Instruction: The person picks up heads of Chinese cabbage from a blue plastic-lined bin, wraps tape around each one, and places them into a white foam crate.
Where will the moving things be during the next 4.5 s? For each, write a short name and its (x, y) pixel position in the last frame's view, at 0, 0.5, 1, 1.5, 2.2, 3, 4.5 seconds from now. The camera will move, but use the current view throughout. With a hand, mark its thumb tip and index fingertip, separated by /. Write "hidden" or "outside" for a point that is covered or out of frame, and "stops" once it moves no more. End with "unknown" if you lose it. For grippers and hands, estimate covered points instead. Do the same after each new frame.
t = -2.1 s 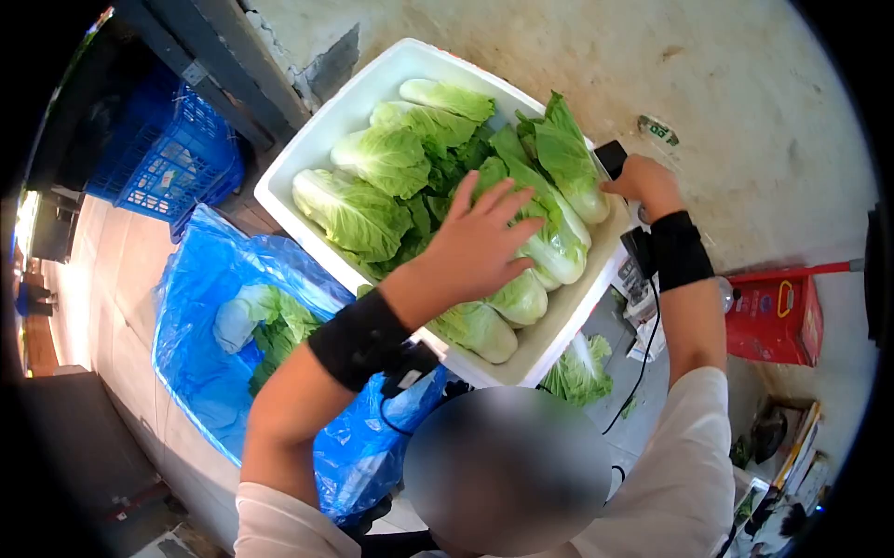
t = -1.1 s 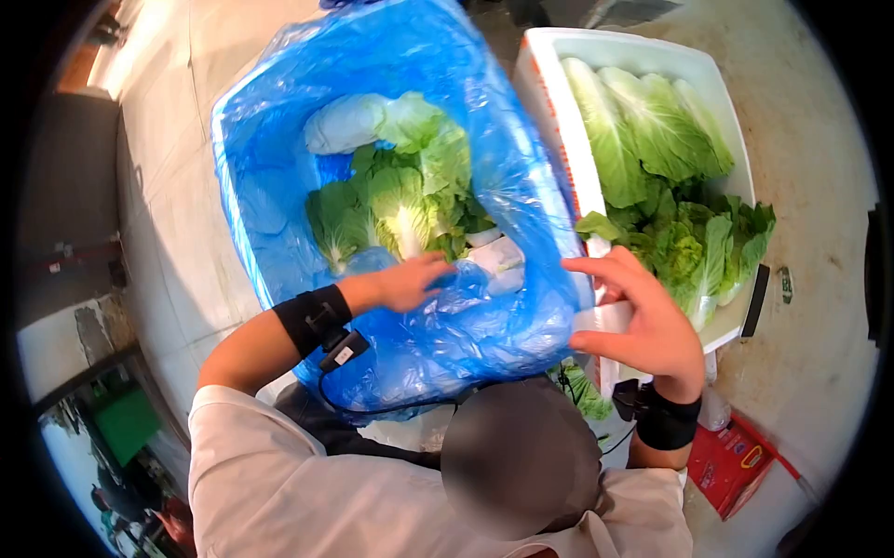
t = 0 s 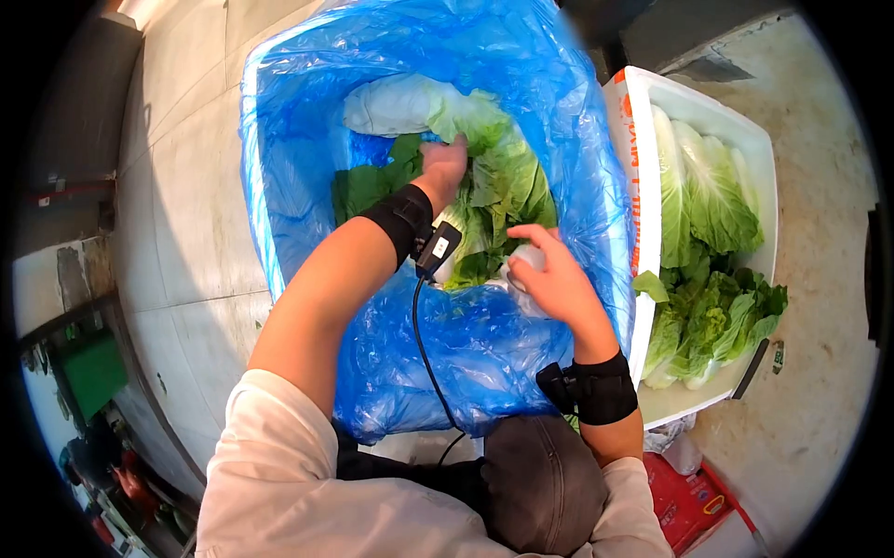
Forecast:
head of Chinese cabbage: (511, 181) (511, 181) (511, 181) (521, 179) (513, 179) (535, 200) (496, 204)
roll of clear tape: (525, 265) (540, 247) (545, 243) (552, 243) (558, 244) (588, 250) (534, 306)
loose pale green cabbage leaf: (468, 119) (406, 101) (365, 117) stops
white plastic-wrapped pack: (391, 105) (457, 107) (451, 107) (437, 106) stops
left hand: (471, 132)/(444, 143) (388, 117)/(367, 97) (502, 124)/(480, 121) (512, 124)/(480, 114) (512, 116)/(462, 93) (484, 137)/(457, 121) (469, 235)/(484, 198)
right hand: (513, 258)/(514, 228) (530, 239)/(530, 219) (536, 235)/(534, 217) (548, 225)/(545, 214) (555, 225)/(551, 214) (621, 212)/(592, 223) (503, 265)/(506, 212)

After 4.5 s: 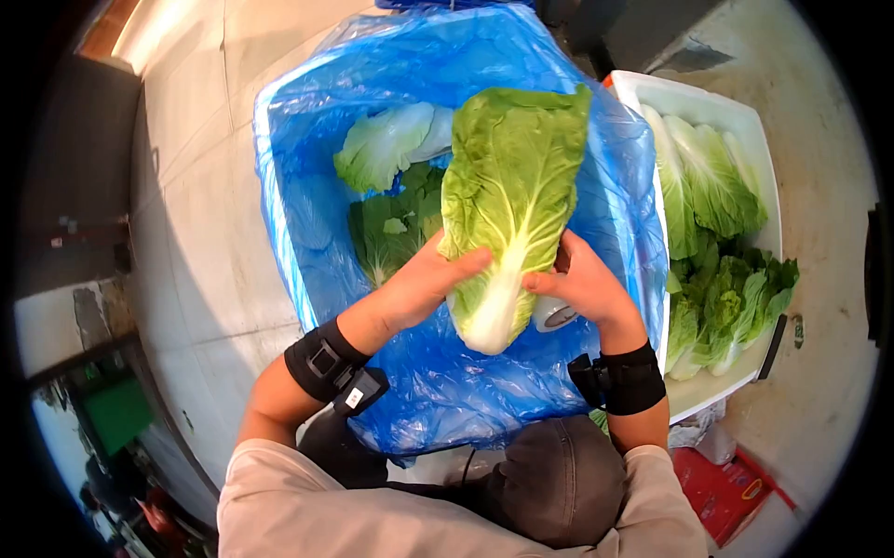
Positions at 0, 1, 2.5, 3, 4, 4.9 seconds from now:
head of Chinese cabbage: (510, 216) (505, 189) (487, 173) (480, 184) (473, 195) (451, 198)
roll of clear tape: (555, 310) (555, 304) (554, 234) (541, 233) stops
left hand: (487, 248)/(497, 214) (483, 271)/(501, 213) (435, 245)/(492, 214) (434, 257)/(498, 225) (444, 232)/(497, 220) (437, 219)/(499, 216)
right hand: (522, 274)/(519, 225) (537, 259)/(524, 240) (552, 261)/(567, 188) (551, 244)/(549, 222) (549, 247)/(549, 226) (540, 231)/(539, 219)

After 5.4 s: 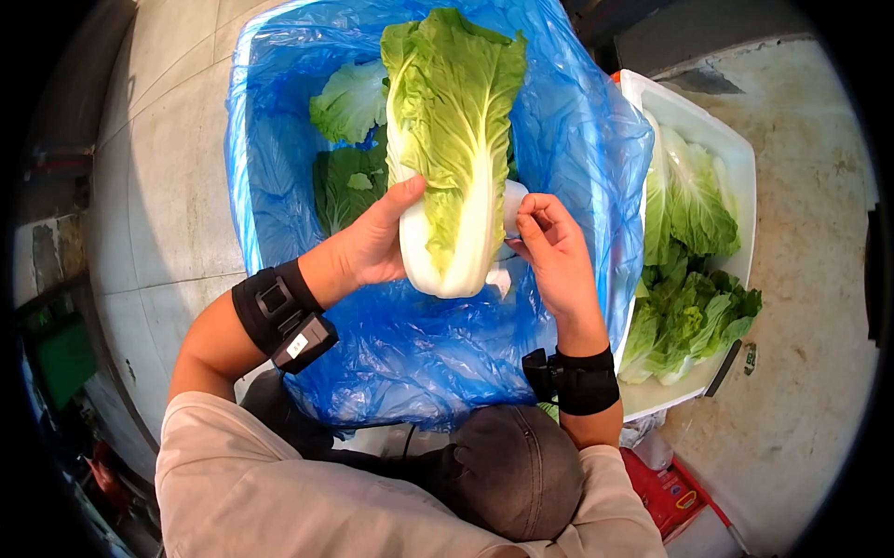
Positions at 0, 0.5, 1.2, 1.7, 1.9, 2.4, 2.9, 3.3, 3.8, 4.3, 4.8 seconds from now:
head of Chinese cabbage: (451, 153) (454, 151) (480, 167) (478, 176) (473, 179) (476, 174) (481, 167) (481, 163) (479, 171) (491, 196) (491, 205)
roll of clear tape: (513, 208) (515, 210) (511, 250) (512, 250) (505, 251) (501, 249) (516, 252) (519, 250) (542, 275) (542, 285) (544, 288)
left hand: (417, 169)/(479, 181) (444, 176)/(479, 181) (482, 236)/(443, 187) (481, 246)/(454, 201) (482, 253)/(442, 204) (475, 254)/(443, 203) (484, 265)/(449, 192) (481, 256)/(453, 183) (475, 230)/(464, 182) (469, 247)/(494, 230) (456, 260)/(488, 242)
right hand: (520, 210)/(518, 209) (526, 216)/(526, 214) (498, 239)/(497, 225) (492, 241)/(492, 228) (480, 241)/(479, 230) (479, 243)/(494, 223) (481, 244)/(532, 221) (483, 242)/(534, 221) (527, 259)/(542, 235) (520, 262)/(524, 255) (529, 293)/(536, 267)

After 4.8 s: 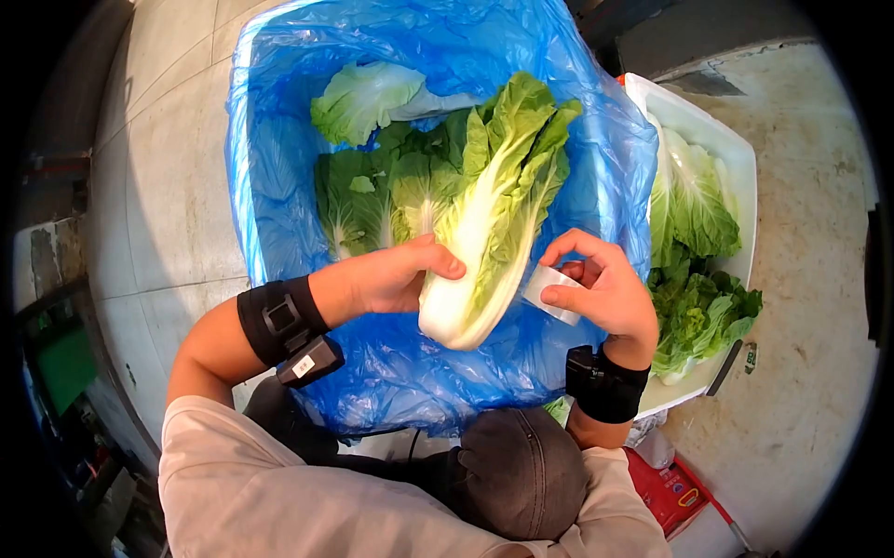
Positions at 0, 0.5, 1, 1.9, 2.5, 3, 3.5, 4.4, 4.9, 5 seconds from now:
head of Chinese cabbage: (500, 209) (502, 205) (494, 194) (531, 187) (548, 161) (550, 156) (550, 159) (520, 144) (501, 146) (506, 154)
roll of clear tape: (553, 293) (553, 302) (579, 289) (567, 269) (559, 257) (557, 257) (559, 258) (541, 255) (557, 258) (554, 259)
left hand: (466, 265)/(496, 246) (444, 262)/(490, 245) (437, 242)/(489, 234) (428, 281)/(492, 231) (449, 188)/(443, 172) (448, 187)/(449, 170) (437, 186)/(454, 162) (485, 240)/(443, 178) (460, 211)/(468, 170) (452, 215)/(481, 184)
right hand: (538, 298)/(545, 272) (541, 301)/(541, 264) (574, 289)/(568, 265) (524, 273)/(518, 256) (539, 244)/(539, 218) (534, 243)/(535, 218) (530, 244)/(535, 224) (516, 249)/(527, 221) (537, 252)/(546, 230) (529, 257)/(541, 233)

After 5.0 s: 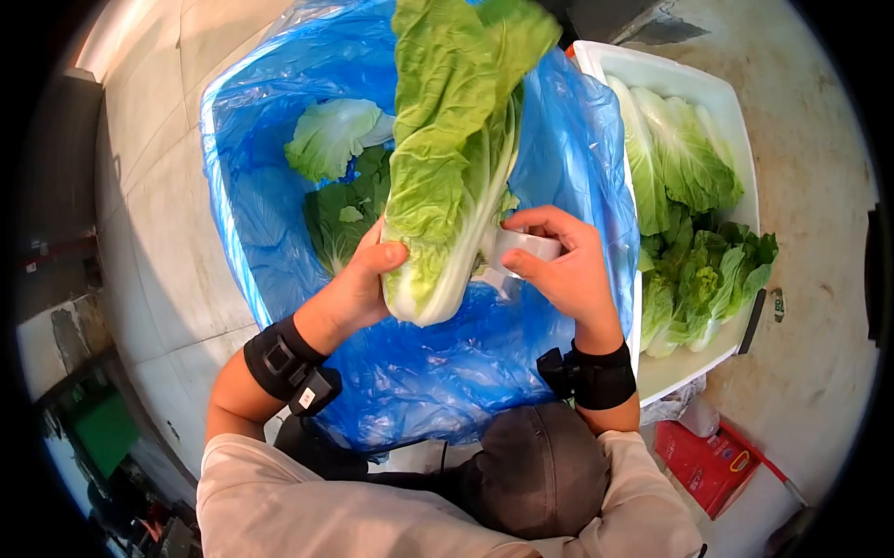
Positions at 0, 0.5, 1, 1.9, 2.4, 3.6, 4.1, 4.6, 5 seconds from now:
head of Chinese cabbage: (450, 160) (449, 176) (446, 173) (437, 176) (475, 193) (471, 172) (476, 189) (467, 196) (447, 203)
roll of clear tape: (527, 252) (515, 255) (519, 256) (518, 256) (537, 266) (525, 242) (536, 246) (547, 254) (517, 256)
left hand: (399, 235)/(441, 194) (386, 258)/(466, 235) (339, 230)/(473, 231) (335, 212)/(460, 225) (379, 225)/(459, 233) (462, 248)/(442, 192) (417, 260)/(467, 226) (431, 303)/(455, 246) (420, 323)/(465, 264)
right hand: (498, 256)/(509, 228) (484, 271)/(482, 243) (490, 271)/(492, 244) (490, 271)/(490, 233) (498, 288)/(494, 252) (493, 244)/(509, 216) (498, 246)/(514, 222) (496, 257)/(512, 212) (481, 275)/(505, 223)

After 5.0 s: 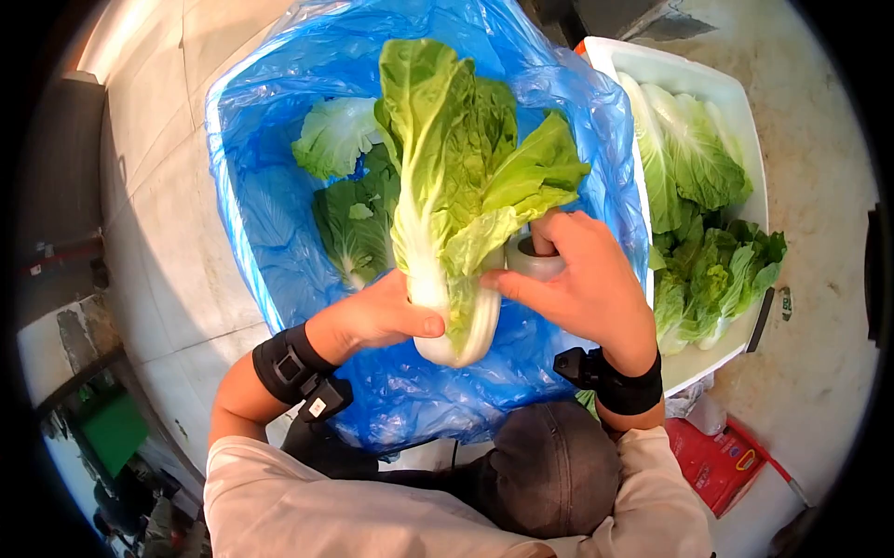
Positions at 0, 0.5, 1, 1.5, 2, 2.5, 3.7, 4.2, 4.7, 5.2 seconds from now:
head of Chinese cabbage: (461, 202) (466, 231) (455, 204) (474, 184) (485, 163) (458, 152) (474, 168) (441, 155) (461, 190) (468, 157)
roll of clear tape: (534, 257) (548, 269) (546, 294) (569, 272) (554, 279) (514, 262) (533, 274) (521, 251) (535, 260) (540, 248)
left hand: (436, 324)/(479, 264) (437, 312)/(490, 275) (431, 387)/(482, 321) (422, 336)/(470, 266) (442, 291)/(470, 224) (477, 268)/(442, 188) (435, 292)/(480, 218) (444, 252)/(443, 192) (399, 277)/(462, 226) (445, 265)/(436, 178)
right hand: (497, 276)/(521, 223) (512, 273)/(524, 222) (507, 324)/(485, 231) (531, 279)/(555, 243) (538, 250)/(518, 224) (479, 253)/(489, 205) (500, 282)/(495, 214) (486, 254)/(495, 194) (507, 261)/(497, 226) (512, 246)/(512, 217)

